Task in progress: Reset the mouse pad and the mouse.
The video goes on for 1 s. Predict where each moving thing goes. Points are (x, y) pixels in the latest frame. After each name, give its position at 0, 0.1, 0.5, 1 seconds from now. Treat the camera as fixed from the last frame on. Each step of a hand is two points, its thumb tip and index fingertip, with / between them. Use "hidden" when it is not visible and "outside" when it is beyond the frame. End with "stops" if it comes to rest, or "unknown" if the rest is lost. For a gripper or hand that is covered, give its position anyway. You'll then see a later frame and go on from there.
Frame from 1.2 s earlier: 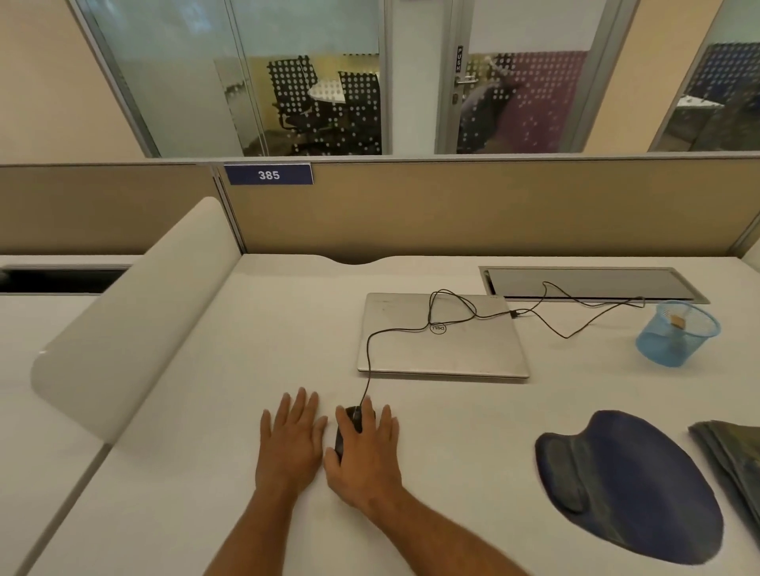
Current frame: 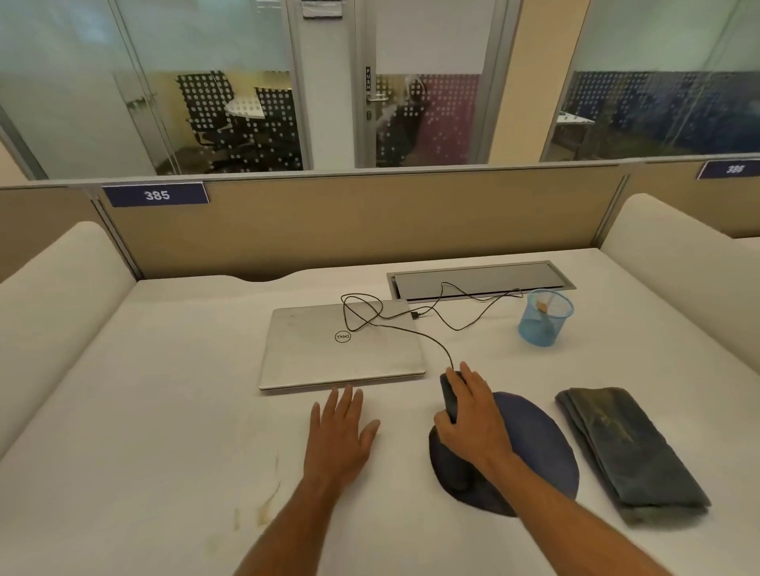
black wired mouse: (456, 397) (478, 404) (517, 421) (518, 421)
left hand: (372, 417)/(355, 386) (385, 427)/(365, 393) stops
right hand: (439, 410)/(452, 369) (463, 416)/(474, 375) (504, 440)/(508, 398) (500, 432)/(511, 395)

